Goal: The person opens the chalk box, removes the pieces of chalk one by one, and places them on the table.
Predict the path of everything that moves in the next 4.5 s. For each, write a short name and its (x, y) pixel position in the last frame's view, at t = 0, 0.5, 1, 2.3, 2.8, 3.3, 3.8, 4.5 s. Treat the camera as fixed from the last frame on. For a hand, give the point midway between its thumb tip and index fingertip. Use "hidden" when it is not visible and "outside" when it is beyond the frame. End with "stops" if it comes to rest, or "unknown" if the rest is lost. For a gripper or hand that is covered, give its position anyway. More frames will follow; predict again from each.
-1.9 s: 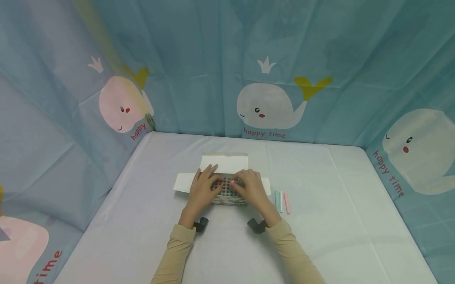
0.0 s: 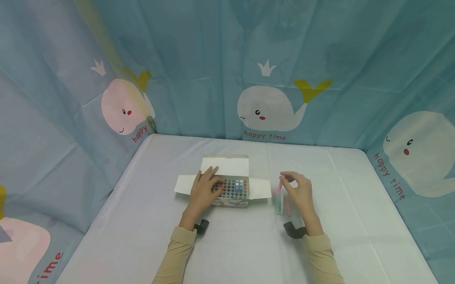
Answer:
bright pink chalk stick: (280, 187) (293, 202) stops
teal chalk stick: hidden hidden hidden hidden hidden (237, 182) (237, 178) (246, 177)
right hand: (278, 178) (288, 190) (288, 196) (243, 182) (233, 181) (233, 180) (233, 175) (244, 170)

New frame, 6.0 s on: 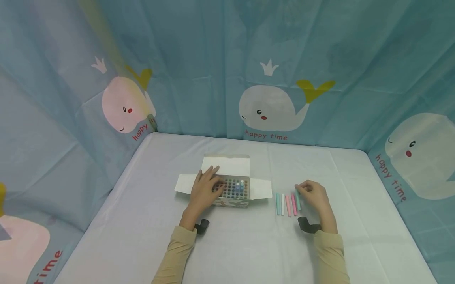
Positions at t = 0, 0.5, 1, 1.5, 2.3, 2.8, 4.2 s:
white chalk stick: hidden hidden hidden hidden hidden (238, 183) (256, 181)
right hand: (295, 189) (296, 196) (295, 195) (290, 184) (238, 185) (233, 185) (257, 171)

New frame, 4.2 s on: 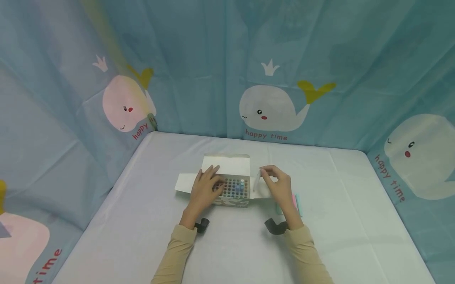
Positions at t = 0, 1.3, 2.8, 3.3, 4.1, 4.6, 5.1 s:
white chalk stick: (257, 181) (303, 201) (304, 207) stops
right hand: (258, 171) (301, 190) (293, 187) (270, 183) (234, 188) (232, 190) (233, 182)

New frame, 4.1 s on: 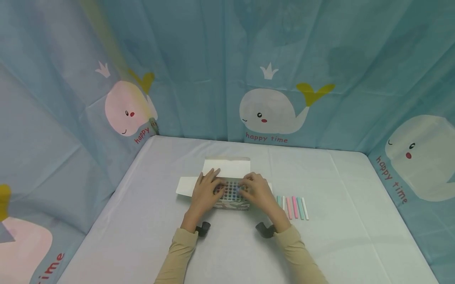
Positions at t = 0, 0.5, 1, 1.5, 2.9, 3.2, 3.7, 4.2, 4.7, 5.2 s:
blue chalk stick: hidden (239, 190) (242, 184) (247, 182) (298, 200) (305, 203) (310, 207) stops
right hand: (235, 191) (233, 192) (234, 185) (242, 177) (290, 188) (300, 193) (303, 197) (304, 195) (294, 188) (273, 186)

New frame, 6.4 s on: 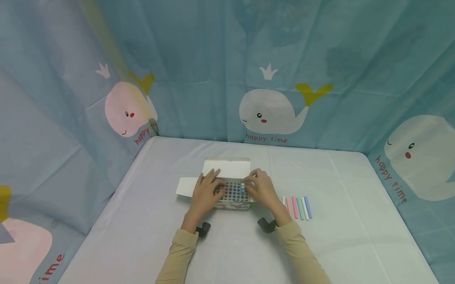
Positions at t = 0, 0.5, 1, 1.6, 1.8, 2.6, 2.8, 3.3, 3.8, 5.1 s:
white chalk stick: (243, 185) (245, 180) (253, 178) (267, 178) (273, 179) (305, 188) (311, 195) (314, 207) stops
right hand: (239, 185) (241, 181) (252, 174) (268, 170) (274, 170) (304, 180) (310, 186) (310, 198) (309, 199) (272, 190)

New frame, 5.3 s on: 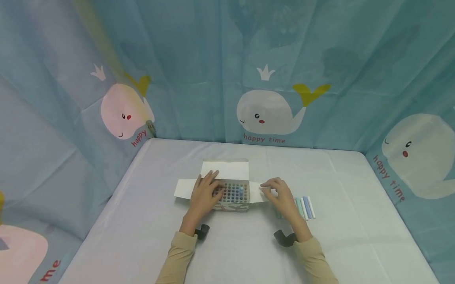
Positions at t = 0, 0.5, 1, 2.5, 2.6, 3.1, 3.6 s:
green chalk stick: hidden (241, 186) (240, 186) (274, 187) (279, 188) (298, 196) (313, 201)
right hand: (259, 190) (239, 188) (237, 188) (273, 177) (277, 178) (295, 187) (310, 191)

